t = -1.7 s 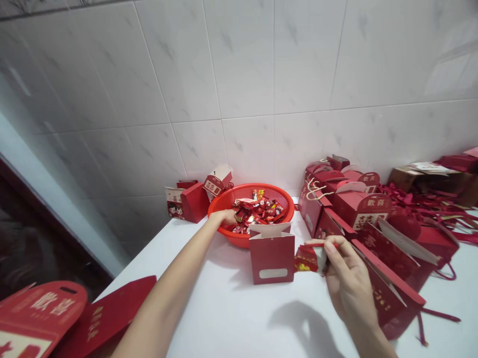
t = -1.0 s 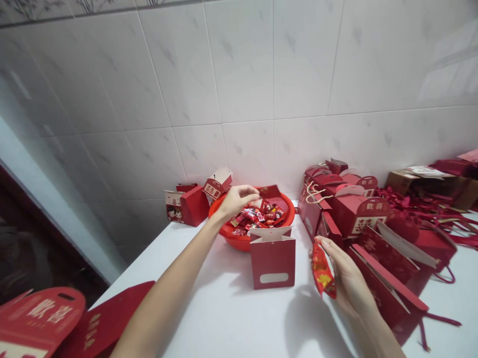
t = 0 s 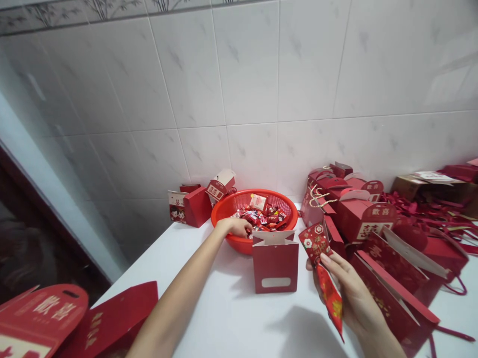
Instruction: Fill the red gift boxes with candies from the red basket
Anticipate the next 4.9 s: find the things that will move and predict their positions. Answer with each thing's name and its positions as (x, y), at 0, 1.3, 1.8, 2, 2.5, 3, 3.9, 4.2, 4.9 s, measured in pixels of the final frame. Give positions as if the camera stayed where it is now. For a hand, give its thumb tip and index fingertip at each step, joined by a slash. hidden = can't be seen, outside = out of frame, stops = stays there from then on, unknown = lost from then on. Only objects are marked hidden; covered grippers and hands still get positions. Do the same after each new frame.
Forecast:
red and gold candy packets: (330, 296) (323, 277) (315, 258) (314, 261) (310, 258) (300, 226) (295, 210) (294, 210) (305, 215)
dark red flower-patterned packet: (315, 242) (320, 230) (310, 215) (296, 220) (285, 224) hidden hidden hidden hidden
small red and white wrapped candy: hidden (275, 223) (279, 283) (279, 283) (279, 283) hidden hidden hidden hidden
right hand: (317, 256)/(314, 257) (320, 245)/(316, 234) (318, 227)/(311, 216) (307, 226)/(301, 223) (294, 226)/(287, 229) (306, 210)/(304, 208) (304, 211)/(307, 216) (296, 220)/(301, 210) (309, 208)/(318, 206)

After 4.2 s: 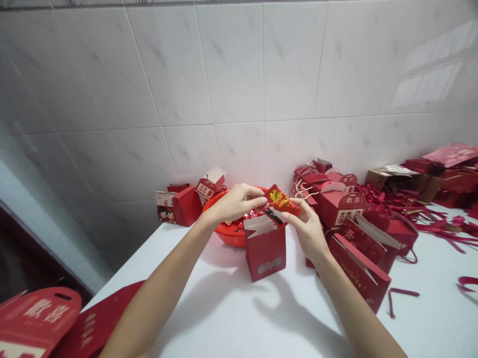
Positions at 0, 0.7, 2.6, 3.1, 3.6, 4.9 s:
red gift box with oval window: (266, 250) (266, 250) (265, 255) (266, 252) (270, 251) (448, 226)
red and gold candy packets: (280, 202) (289, 205) hidden hidden hidden hidden
left hand: (271, 201)/(262, 213) (265, 212)/(268, 214) (253, 234)/(267, 231) (258, 241)/(269, 227) (257, 230)/(267, 204) (243, 225)/(242, 226)
right hand: (282, 210)/(286, 202) (292, 199)/(300, 197) unknown

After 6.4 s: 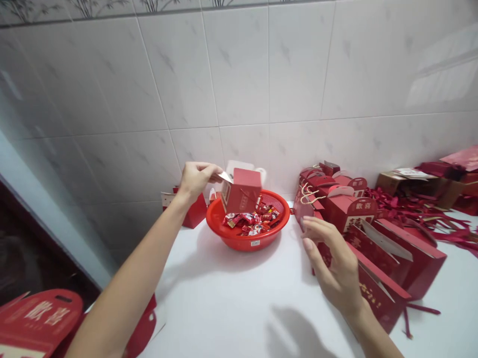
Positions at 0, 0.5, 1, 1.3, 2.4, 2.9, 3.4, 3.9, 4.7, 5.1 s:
red gift box with cord handles: (242, 189) (279, 274) (277, 298) (268, 299) (260, 284) stops
colorful floral candy packets: hidden hidden hidden hidden hidden (244, 221) (282, 207) (296, 227) (307, 229) (302, 231)
left hand: (219, 172)/(222, 175) (268, 270)/(269, 276) (270, 268)/(274, 271) (247, 257)/(257, 268) (249, 218)/(249, 223) (251, 223)/(251, 224) (271, 207)/(276, 202) (284, 224)/(288, 206) (259, 228)/(259, 224) (248, 238)/(250, 234)
right hand: (309, 240)/(305, 224) (293, 240)/(289, 228) (279, 265)/(276, 252) (279, 285)/(275, 265) (284, 259)/(276, 245) (285, 248)/(279, 247) (293, 236)/(292, 225) (296, 239)/(292, 232) (310, 232)/(306, 225) (304, 233)/(301, 228)

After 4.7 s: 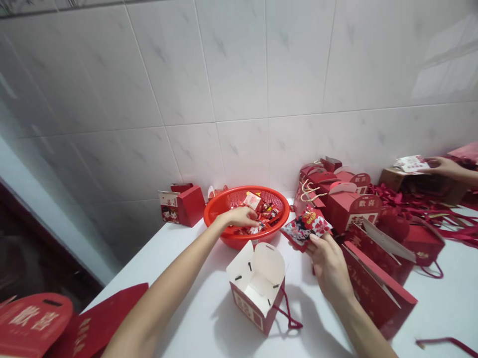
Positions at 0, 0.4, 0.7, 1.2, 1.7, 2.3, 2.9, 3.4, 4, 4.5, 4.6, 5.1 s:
red gift box with cord handles: (258, 288) (258, 288) (258, 288) (258, 288) (258, 288) (256, 294) (257, 294) (255, 295) (253, 297) (252, 302) (254, 301) (247, 304)
colorful floral candy packets: (306, 229) (301, 231) (299, 231) (295, 233) (298, 234) (267, 248) (251, 288) (253, 294) hidden hidden hidden hidden
red candy packets with gold print: hidden (240, 225) (238, 214) (244, 213) (254, 255) (257, 294) hidden hidden hidden hidden hidden hidden
left hand: (257, 227)/(258, 223) (247, 237)/(248, 233) (250, 211)/(250, 210) (254, 208)/(255, 205) (265, 246)/(276, 243) (233, 255)/(243, 259) (235, 256)/(249, 253) (234, 264)/(247, 259) (241, 299)/(245, 275) (246, 288)/(252, 275) (246, 290)/(251, 276) (243, 303)/(245, 271)
right hand: (310, 232)/(306, 224) (304, 233)/(300, 227) (302, 234)/(297, 227) (294, 237)/(292, 231) (297, 238)/(296, 232) (276, 252)/(276, 232) (264, 267)/(259, 270) (279, 269)/(274, 258) (262, 278)/(259, 257) (268, 269)/(268, 267) (271, 261)/(280, 271) (277, 298)/(283, 283)

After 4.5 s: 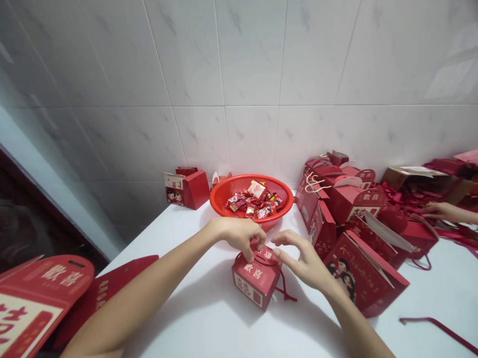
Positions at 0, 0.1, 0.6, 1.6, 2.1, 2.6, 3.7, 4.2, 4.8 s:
red gift box with cord handles: (256, 276) (257, 276) (252, 278) (279, 264) (338, 248) outside (408, 255) (415, 259) (415, 259)
left hand: (252, 265)/(256, 254) (251, 266)/(255, 254) (250, 276)/(250, 249) (286, 217)/(288, 201) (277, 198)/(277, 185) (252, 200)/(249, 195) (245, 211)/(244, 208) (210, 182)/(209, 174) (201, 185)/(206, 181)
right hand: (274, 249)/(272, 248) (276, 242)/(283, 252) (283, 272)/(287, 262) (279, 234)/(285, 233) (361, 198)/(366, 198) outside (404, 218)/(405, 220) (469, 216)/(464, 217) (344, 254)/(335, 254)

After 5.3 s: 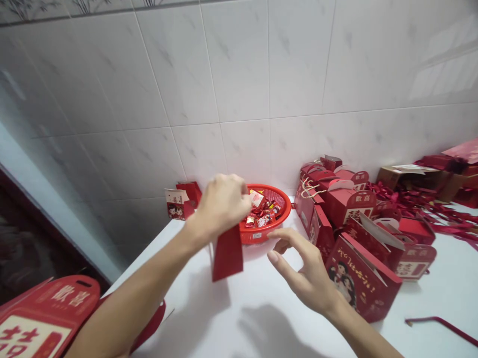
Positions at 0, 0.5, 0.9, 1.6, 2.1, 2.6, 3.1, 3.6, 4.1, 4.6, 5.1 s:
red gift box with oval window: (226, 247) (275, 265) (265, 267) stops
handful of red wrapped candies: hidden hidden hidden hidden hidden hidden hidden hidden (248, 211) (291, 222) (293, 231)
left hand: (244, 199)/(246, 202) (290, 238)/(286, 236) (262, 213)/(260, 218) (258, 227)/(265, 216) (257, 208)/(256, 201) unknown
right hand: (272, 251)/(269, 239) (281, 238)/(279, 243) (281, 232)/(277, 239) (287, 234)/(276, 234) (291, 230)/(279, 233) (290, 230)/(280, 234) (289, 229)/(280, 234) (290, 229)/(280, 234) (290, 229)/(280, 234) (289, 226)/(285, 223) (291, 232)/(289, 227)

